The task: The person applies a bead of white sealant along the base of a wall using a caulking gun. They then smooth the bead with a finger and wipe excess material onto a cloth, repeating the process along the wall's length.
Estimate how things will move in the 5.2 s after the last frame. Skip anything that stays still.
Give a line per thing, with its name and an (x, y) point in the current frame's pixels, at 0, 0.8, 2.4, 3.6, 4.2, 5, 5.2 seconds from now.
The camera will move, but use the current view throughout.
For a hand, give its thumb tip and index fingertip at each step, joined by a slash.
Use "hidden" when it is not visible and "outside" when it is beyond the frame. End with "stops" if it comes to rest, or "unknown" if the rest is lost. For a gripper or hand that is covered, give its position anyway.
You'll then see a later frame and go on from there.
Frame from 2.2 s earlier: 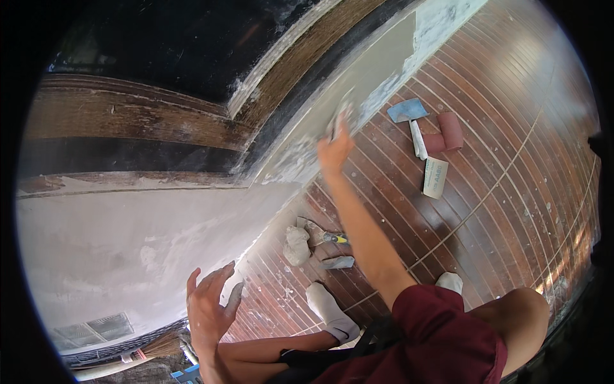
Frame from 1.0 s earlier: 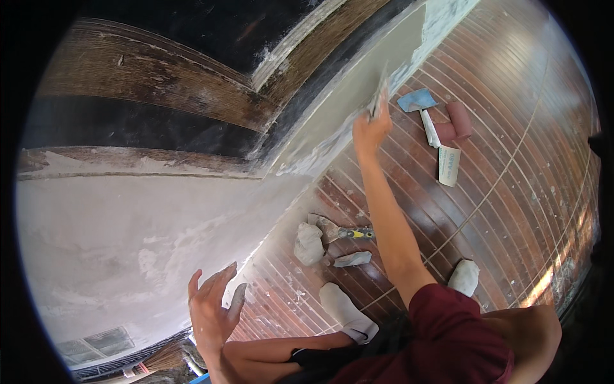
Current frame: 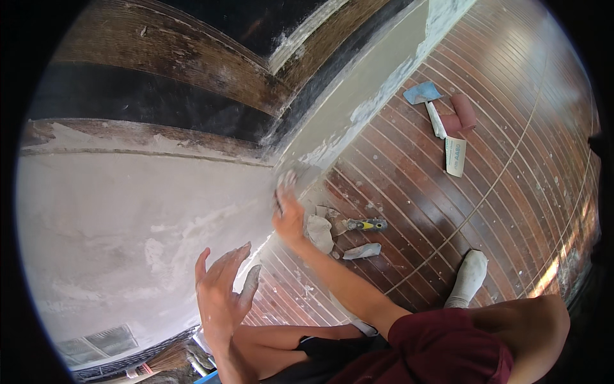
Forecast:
plaster-covered pink plastic scraper: (286, 187) (269, 216) (266, 233) (445, 37) (310, 164) (397, 32) (328, 129)
left hand: (254, 272)/(246, 250) (245, 277)/(237, 255) (236, 263)/(228, 242) (254, 278)/(244, 251) (243, 315)/(224, 299) (216, 299)/(207, 286) (218, 302)/(209, 290)
right hand: (283, 204)/(282, 175) (273, 236)/(266, 209) (277, 249)/(272, 227) (437, 50)/(443, 37) (307, 181)/(306, 153) (387, 56)/(396, 31) (316, 142)/(321, 115)

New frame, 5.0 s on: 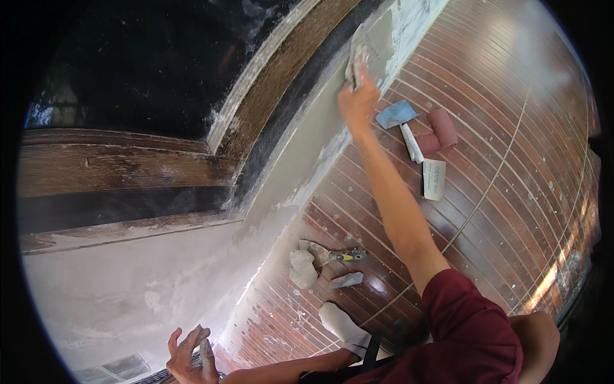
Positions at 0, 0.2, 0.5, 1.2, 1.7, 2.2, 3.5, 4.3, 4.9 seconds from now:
plaster-covered pink plastic scraper: (359, 54) (296, 170) (263, 263) (330, 126) (344, 193) (340, 118) (266, 253) (264, 253) (364, 94)
left hand: (204, 339)/(197, 328) (206, 341)/(199, 331) (207, 357)/(200, 344) (200, 339)/(194, 328) (198, 353)/(194, 341) (199, 339)/(196, 329) (193, 361)/(189, 348) (195, 371)/(190, 353) outside/(193, 368)
right hand: (350, 83)/(357, 53) (287, 183)/(287, 159) (276, 275)/(269, 257) (321, 147)/(331, 117) (340, 212)/(344, 195) (329, 141)/(346, 115) (273, 268)/(267, 249) (271, 272)/(267, 246) (354, 119)/(366, 93)

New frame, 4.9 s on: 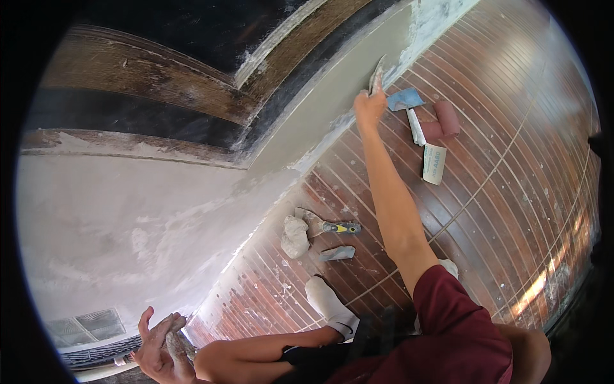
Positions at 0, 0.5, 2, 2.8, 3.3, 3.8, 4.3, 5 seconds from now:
plaster-covered pink plastic scraper: (377, 76) (243, 217) (421, 81) (274, 179) (338, 130) (327, 181) (246, 210) (327, 203)
left hand: (171, 332)/(168, 314) (166, 356)/(162, 339) (193, 280)/(192, 274) (179, 342)/(177, 336) (163, 334)/(164, 325) (153, 318)/(159, 305) (150, 327)/(155, 313) (257, 271)/(257, 251)
right hand: (365, 97)/(379, 76) (246, 240)/(242, 215) (408, 99)/(419, 85) (278, 193)/(263, 176) (323, 151)/(340, 130) (309, 199)/(324, 177) (242, 237)/(248, 210) (351, 203)/(338, 198)

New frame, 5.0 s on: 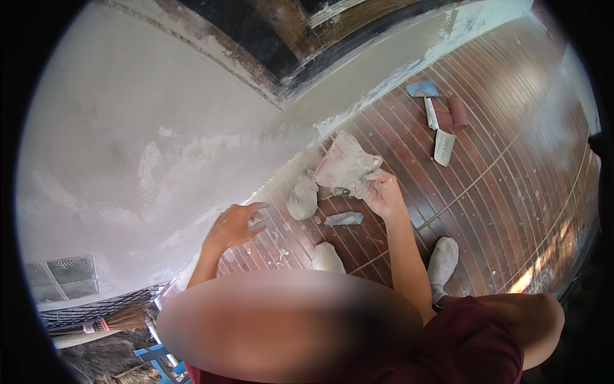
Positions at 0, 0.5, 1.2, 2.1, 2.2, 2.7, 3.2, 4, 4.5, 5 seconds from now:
plaster-covered pink plastic scraper: (346, 164) (375, 164) (335, 158) (331, 163) (331, 163) (328, 160) (335, 165) (337, 174) (342, 185) (333, 182)
gray bag of plaster: (302, 197) (305, 194) (275, 191) stops
left hand: (265, 224)/(266, 204) (317, 190)/(292, 171) (341, 192)/(341, 178) (337, 199)/(335, 194) (337, 199)/(335, 193) (340, 192)/(336, 192) (339, 196)/(332, 197) (331, 197)/(332, 192) (317, 202)/(329, 188) (308, 200)/(318, 188)
right hand: (369, 167)/(357, 161) (395, 171)/(384, 162) (367, 170)/(370, 139) (360, 187)/(345, 156) (359, 189)/(343, 158) (354, 195)/(338, 170) (352, 189)/(338, 162) (355, 172)/(340, 145) (359, 164)/(331, 157) (378, 156)/(344, 156)

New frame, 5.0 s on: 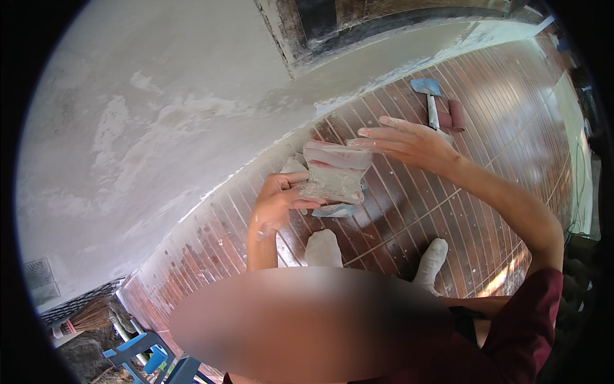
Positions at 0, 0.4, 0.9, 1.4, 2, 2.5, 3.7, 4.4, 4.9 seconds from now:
plaster-covered pink plastic scraper: (335, 171) (330, 169) (339, 182) (341, 188) (350, 145) (401, 136) (422, 85) (493, 129) (471, 106)
gray bag of plaster: (292, 168) (292, 168) (292, 168) (292, 168) (292, 168) (298, 177) (311, 180) (367, 195) (437, 181)
narrow white scraper: (433, 111) (433, 111) (433, 111) (433, 111) (433, 111) (433, 111) (434, 120) (466, 141) (485, 156)
red sandpaper roll: (454, 116) (454, 116) (454, 116) (454, 116) (454, 116) (454, 116) (453, 117) (502, 162) (500, 159)
left hand: (306, 190)/(314, 176) (302, 189)/(308, 175) (294, 191)/(312, 181) (290, 191)/(311, 179) (340, 187)/(343, 175) (301, 181)/(276, 169) (283, 163)/(290, 157) (316, 175)/(324, 162) (370, 154)/(352, 146)
right hand: (387, 148)/(354, 143) (392, 144)/(367, 120) (391, 149)/(360, 150) (400, 155)/(369, 163) (358, 160)/(350, 154) (411, 150)/(404, 139) (428, 96)/(426, 85) (499, 138)/(500, 132) (474, 129)/(465, 100)

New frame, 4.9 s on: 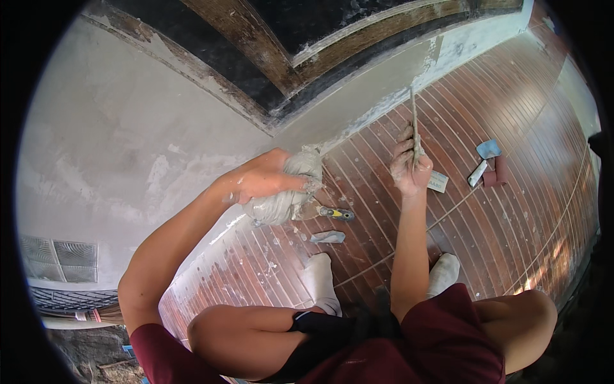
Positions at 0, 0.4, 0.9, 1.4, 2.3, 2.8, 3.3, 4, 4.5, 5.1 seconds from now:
plaster-covered pink plastic scraper: (414, 127) (423, 125) (404, 115) (388, 128) (397, 112) (369, 131) (361, 98) (383, 79) (299, 187) (295, 164)
gray bag of plaster: (286, 192) (352, 193) (338, 241) (302, 253) (291, 253) (306, 238) (278, 235) (254, 233) (261, 221) (227, 209)
left hand: (306, 185)/(304, 181) (355, 195)/(346, 194) (334, 256)/(334, 241) (307, 265)/(306, 253) (293, 268)/(297, 253) (311, 253)/(306, 241) (289, 240)/(284, 233) (262, 234)/(264, 228) (266, 229)/(267, 222) (254, 191)/(249, 195)
right hand: (421, 148)/(407, 123) (422, 143)/(409, 121) (400, 121)/(404, 119) (386, 133)/(390, 134) (387, 111)/(399, 108) (360, 140)/(374, 129) (343, 107)/(361, 90) (368, 83)/(384, 67) (299, 206)/(300, 192) (311, 158)/(303, 151)

